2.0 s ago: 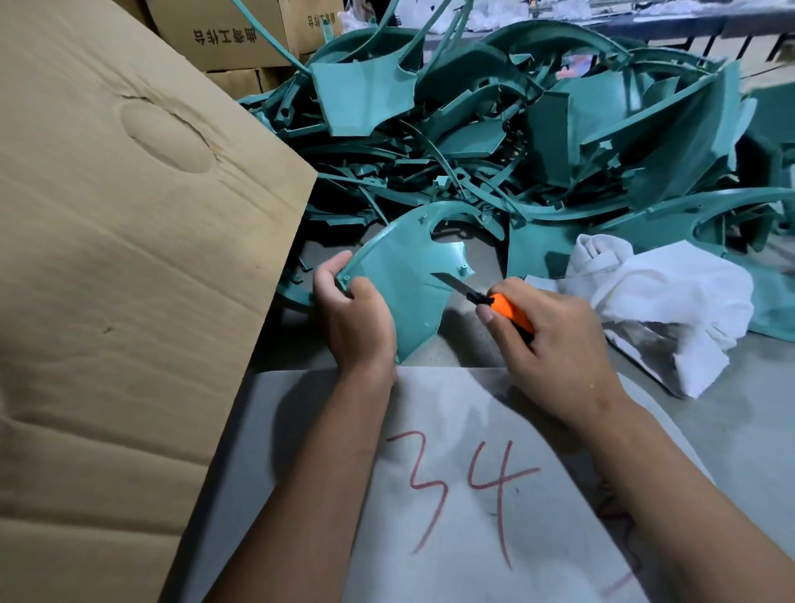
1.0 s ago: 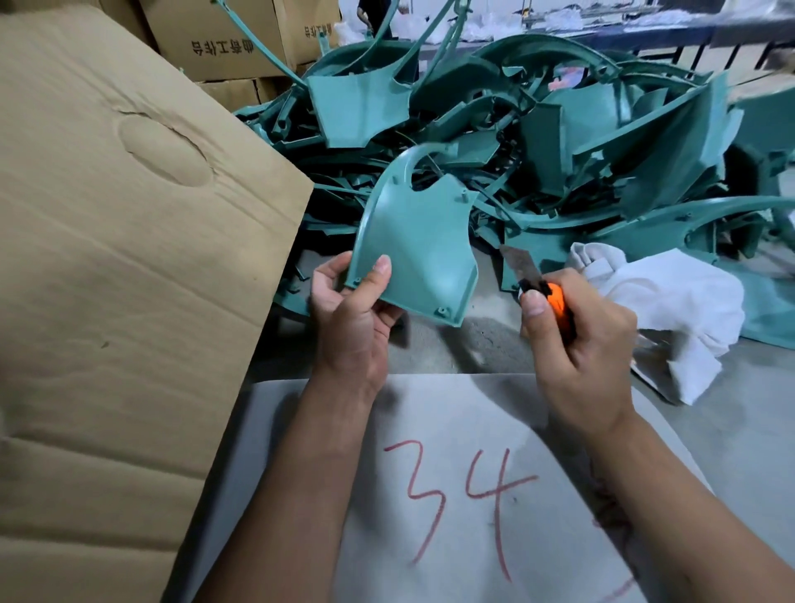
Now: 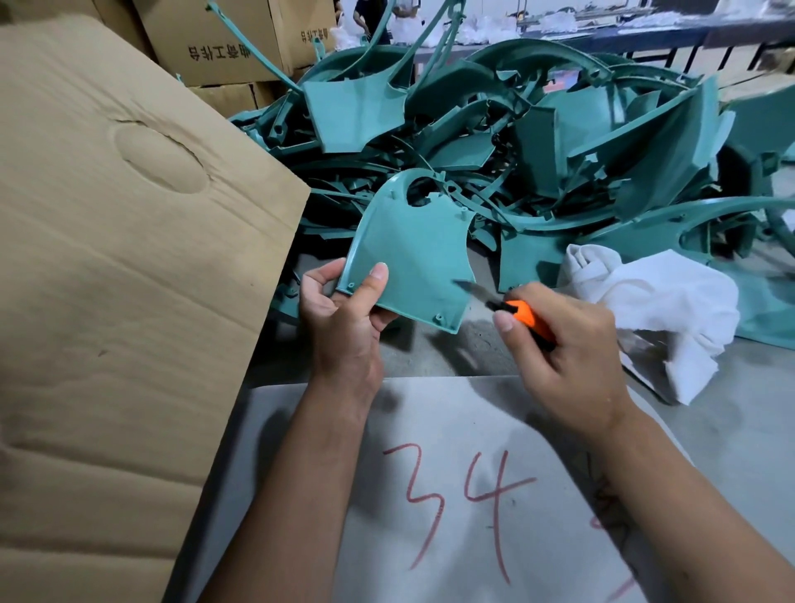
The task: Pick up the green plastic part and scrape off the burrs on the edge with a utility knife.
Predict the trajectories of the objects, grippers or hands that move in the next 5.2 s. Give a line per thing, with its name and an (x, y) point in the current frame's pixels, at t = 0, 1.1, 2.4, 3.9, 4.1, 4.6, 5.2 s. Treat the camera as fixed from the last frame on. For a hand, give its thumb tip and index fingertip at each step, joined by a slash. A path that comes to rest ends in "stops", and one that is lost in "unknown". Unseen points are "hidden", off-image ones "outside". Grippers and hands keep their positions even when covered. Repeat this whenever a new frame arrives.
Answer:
green plastic part: (410, 257) (418, 233) (417, 229) (414, 231) (434, 246) (468, 266) (460, 226)
orange utility knife: (522, 315) (600, 276) (547, 299) (576, 290) (577, 290) (549, 302) (550, 307)
left hand: (383, 270)/(351, 265) (426, 279)/(405, 233) (431, 276)/(411, 243) (411, 259)/(413, 232) (432, 271)/(429, 252) (470, 313)/(482, 304) (458, 280)/(457, 278)
right hand: (501, 306)/(514, 327) (601, 266)/(580, 301) (530, 288)/(531, 306) (559, 275)/(564, 304) (558, 275)/(564, 308) (527, 287)/(534, 317) (528, 292)/(530, 313)

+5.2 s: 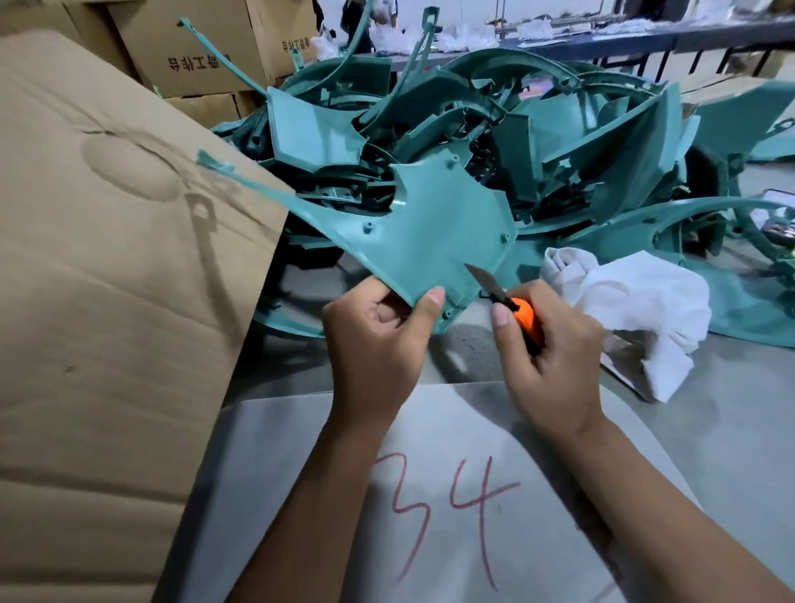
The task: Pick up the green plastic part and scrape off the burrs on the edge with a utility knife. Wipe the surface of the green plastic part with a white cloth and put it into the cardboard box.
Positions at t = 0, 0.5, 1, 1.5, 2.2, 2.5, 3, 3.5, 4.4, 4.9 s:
green plastic part: (435, 236) (426, 225) (375, 222) (375, 243) (400, 244) (449, 254) (476, 266) (443, 259) (435, 274) (413, 257)
orange utility knife: (522, 315) (551, 292) (517, 323) stops
white cloth: (643, 311) (643, 311) (656, 316) (610, 282) (454, 310) (498, 308) (568, 284) (540, 279) (523, 290) (471, 308)
left hand: (435, 289)/(434, 288) (417, 284)/(416, 265) (364, 275)/(349, 245) (361, 281)/(349, 240) (418, 292)/(411, 285) (453, 306)/(456, 285) (469, 312)/(470, 284) (429, 297)/(429, 265) (423, 299)/(431, 279) (382, 279)/(386, 269)
right hand: (503, 299)/(507, 319) (538, 278)/(534, 303) (529, 279)/(561, 264) (635, 307)/(643, 282) (461, 311)/(457, 280) (479, 319)/(481, 333) (523, 302)/(519, 301) (535, 277)/(530, 298) (502, 286)/(514, 323) (474, 305)/(457, 309)

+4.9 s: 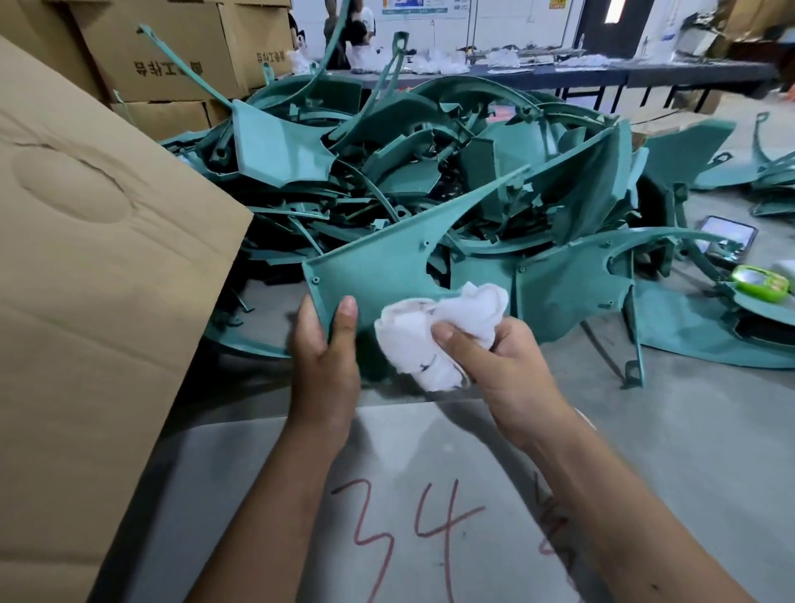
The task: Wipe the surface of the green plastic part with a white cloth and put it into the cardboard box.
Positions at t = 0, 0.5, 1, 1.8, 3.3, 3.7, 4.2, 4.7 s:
green plastic part: (379, 276) (407, 308) (423, 335) (412, 333) (342, 281) (445, 275) (426, 283) (406, 275)
white cloth: (435, 331) (534, 291) (499, 350) (566, 296) (556, 293) (504, 322) (502, 320) (475, 324)
left hand: (347, 299)/(352, 288) (351, 291)/(375, 307) (369, 301)/(379, 326) (372, 307)/(372, 342) (307, 289)/(291, 282) (396, 314)/(426, 323) (395, 322)/(366, 294) (415, 319)/(401, 301)
right hand: (439, 326)/(423, 329) (486, 310)/(482, 296) (452, 391)/(459, 354) (566, 278)/(550, 274) (556, 278)/(548, 279) (466, 324)/(449, 330) (472, 322)/(459, 328) (445, 319)/(439, 338)

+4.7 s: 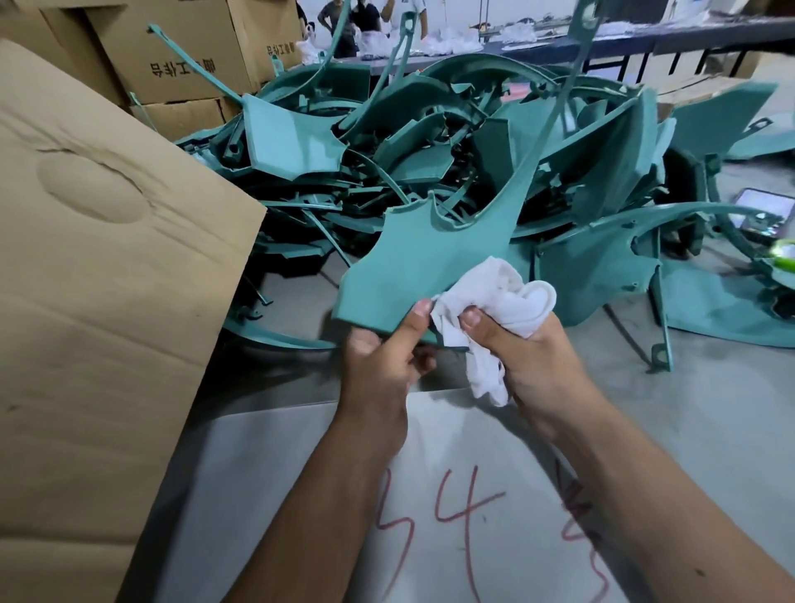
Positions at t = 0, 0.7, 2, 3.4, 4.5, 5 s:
green plastic part: (420, 264) (442, 310) (416, 300) (410, 307) outside hidden
white cloth: (491, 311) (572, 280) (516, 289) (495, 397) (455, 391) (455, 391)
left hand: (430, 307)/(416, 289) (441, 335)/(430, 323) (390, 305)/(378, 291) (380, 304)/(387, 294) unknown
right hand: (460, 306)/(455, 325) (540, 266)/(540, 275) (497, 276)/(475, 297) (465, 409)/(463, 385) outside outside

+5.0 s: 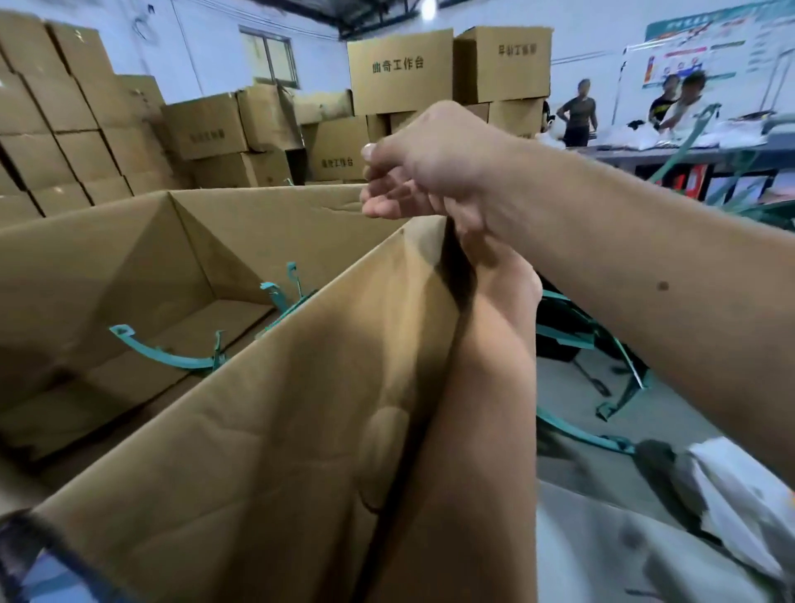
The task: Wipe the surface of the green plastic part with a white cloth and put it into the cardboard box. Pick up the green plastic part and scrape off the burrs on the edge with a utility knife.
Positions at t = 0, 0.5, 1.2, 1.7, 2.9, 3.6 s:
green plastic part: (540, 402) (540, 402) (540, 402) (550, 396) outside (733, 443)
right hand: (370, 163)/(376, 177) (686, 348)/(675, 366) outside outside outside outside

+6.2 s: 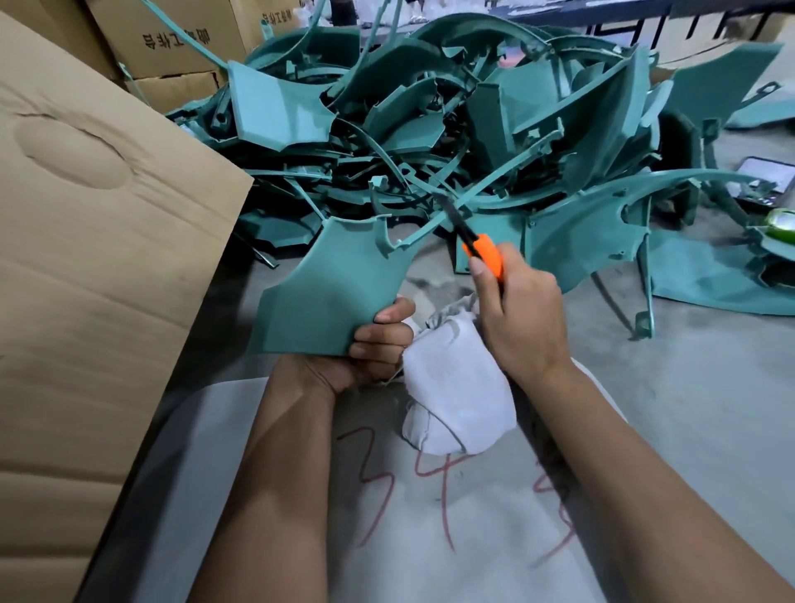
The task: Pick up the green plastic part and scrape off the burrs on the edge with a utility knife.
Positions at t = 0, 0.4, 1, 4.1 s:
orange utility knife: (482, 252) (568, 238) (550, 238) (463, 272)
green plastic part: hidden hidden (338, 296) (379, 292)
right hand: (476, 258)/(491, 282) (562, 239)/(556, 261) (544, 242)/(548, 265) (459, 275)/(459, 317)

